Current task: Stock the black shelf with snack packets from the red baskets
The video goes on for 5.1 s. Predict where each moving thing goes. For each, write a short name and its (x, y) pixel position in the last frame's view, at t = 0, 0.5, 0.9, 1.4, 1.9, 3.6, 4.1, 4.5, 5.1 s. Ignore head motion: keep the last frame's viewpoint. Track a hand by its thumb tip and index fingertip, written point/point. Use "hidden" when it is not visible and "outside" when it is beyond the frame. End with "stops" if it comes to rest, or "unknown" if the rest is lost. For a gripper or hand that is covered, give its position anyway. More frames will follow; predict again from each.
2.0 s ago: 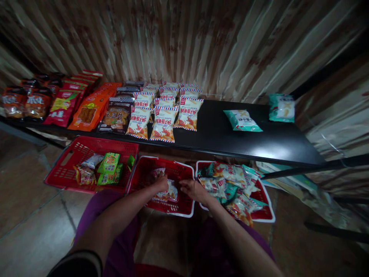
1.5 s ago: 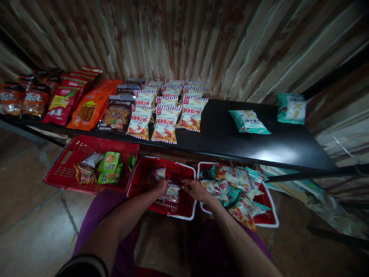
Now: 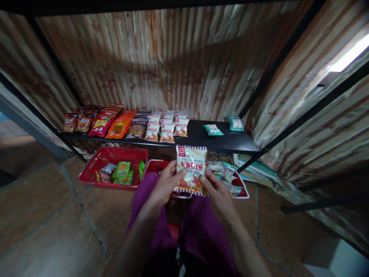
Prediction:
white and orange snack packet with striped edges: (191, 170) (192, 182) (194, 180) (194, 177) (190, 173) (170, 156) (180, 158) (177, 171) (181, 172)
left hand: (188, 171)/(187, 163) (189, 182)/(188, 168) (189, 180)/(188, 169) (189, 183)/(190, 170) (182, 181)/(184, 169) (164, 166)/(162, 157) (172, 172)/(166, 161) (167, 149)/(166, 148) (170, 153)/(167, 155)
right hand: (202, 176)/(199, 170) (200, 160)/(198, 156) (196, 156)/(196, 158) (193, 150)/(195, 153) (191, 150)/(195, 152) (198, 186)/(202, 179) (192, 170)/(193, 171) (192, 181)/(192, 179) (198, 182)/(200, 185)

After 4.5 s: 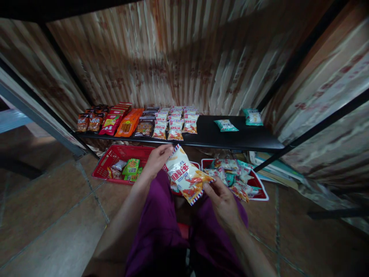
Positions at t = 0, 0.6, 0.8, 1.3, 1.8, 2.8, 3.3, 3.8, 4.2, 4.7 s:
white and orange snack packet with striped edges: (186, 174) (190, 175) (191, 176) (194, 170) (192, 168) (189, 170) (186, 170) (187, 177) stops
left hand: (175, 148)/(174, 147) (178, 153)/(174, 155) (179, 154)/(175, 156) (175, 155)/(174, 154) (174, 157)/(174, 155) (175, 154)/(175, 157) (172, 154)/(172, 158) (182, 154)/(183, 153) (178, 154)/(179, 159) (178, 154)/(181, 158)
right hand: (203, 183)/(202, 181) (210, 184)/(212, 187) (210, 185)/(212, 188) (216, 190)/(215, 187) (205, 197)/(196, 190) (202, 189)/(204, 187) (206, 188)/(203, 183) (207, 190)/(204, 185) (209, 189)/(205, 184) (195, 197)/(193, 181)

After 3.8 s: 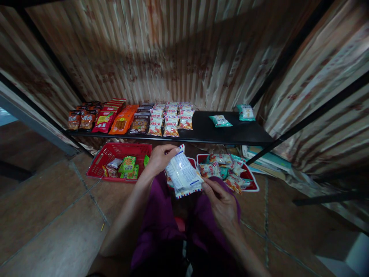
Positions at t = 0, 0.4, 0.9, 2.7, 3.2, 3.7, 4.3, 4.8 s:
white and orange snack packet with striped edges: (183, 172) (183, 173) (182, 172) (220, 122) (229, 132) (199, 132) (194, 125) (189, 123)
left hand: (178, 150)/(179, 150) (174, 151)/(175, 155) (174, 150)/(177, 155) (217, 105)/(216, 108) (230, 115)/(226, 120) (201, 122)/(197, 124) (189, 124)/(185, 122) (188, 133)/(187, 126)
right hand: (203, 185)/(200, 180) (205, 183)/(201, 179) (191, 192)/(189, 176) unknown

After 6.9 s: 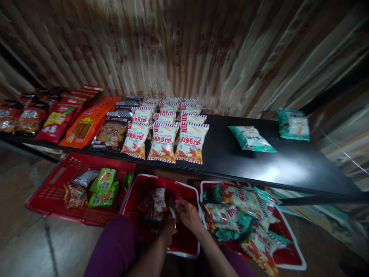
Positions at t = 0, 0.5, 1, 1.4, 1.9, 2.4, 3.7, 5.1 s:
white and orange snack packet with striped edges: (172, 211) (173, 204) (177, 212) (181, 213) outside hidden hidden hidden
right hand: (178, 206)/(173, 203) (179, 207)/(174, 204) (178, 203)/(178, 199) (186, 213)/(186, 207) outside/(212, 267) unknown

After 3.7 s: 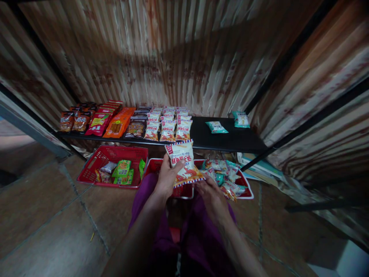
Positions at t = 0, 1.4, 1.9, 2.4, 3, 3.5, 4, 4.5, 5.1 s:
white and orange snack packet with striped edges: (184, 163) (193, 167) (185, 162) (183, 159) (182, 161) (182, 156) (177, 159) (180, 160) (180, 166)
left hand: (186, 161)/(178, 154) (191, 180)/(186, 160) (186, 170)/(180, 158) (178, 165)/(178, 160) (177, 165)/(171, 160) (178, 167)/(173, 158) (179, 165)/(172, 155) (184, 170)/(175, 157) (166, 155)/(167, 157)
right hand: (200, 181)/(198, 176) (199, 153)/(204, 147) (196, 161)/(206, 150) (193, 161)/(193, 159) (179, 176)/(183, 175) (186, 178)/(183, 175) (189, 181)/(186, 175) (186, 176)/(188, 175) (186, 182)/(189, 183)

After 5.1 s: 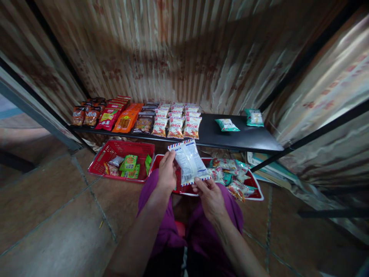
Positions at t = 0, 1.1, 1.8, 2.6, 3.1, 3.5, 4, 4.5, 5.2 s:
white and orange snack packet with striped edges: (189, 162) (192, 162) (202, 170) (196, 163) (189, 163) (188, 163) (189, 160) (190, 161) (196, 165)
left hand: (176, 150)/(176, 153) (192, 165)/(188, 159) (200, 177)/(195, 163) (193, 171)/(190, 162) (188, 166)/(186, 164) (187, 168)/(183, 164) (182, 164)/(183, 159) (185, 169)/(189, 162) (195, 174)/(187, 164)
right hand: (195, 178)/(198, 179) (195, 185)/(196, 180) (214, 153)/(211, 155) (201, 161)/(199, 159) (199, 165)/(202, 157) (199, 169)/(202, 157) (201, 169)/(195, 163) (194, 174)/(192, 166) (203, 174)/(200, 171)

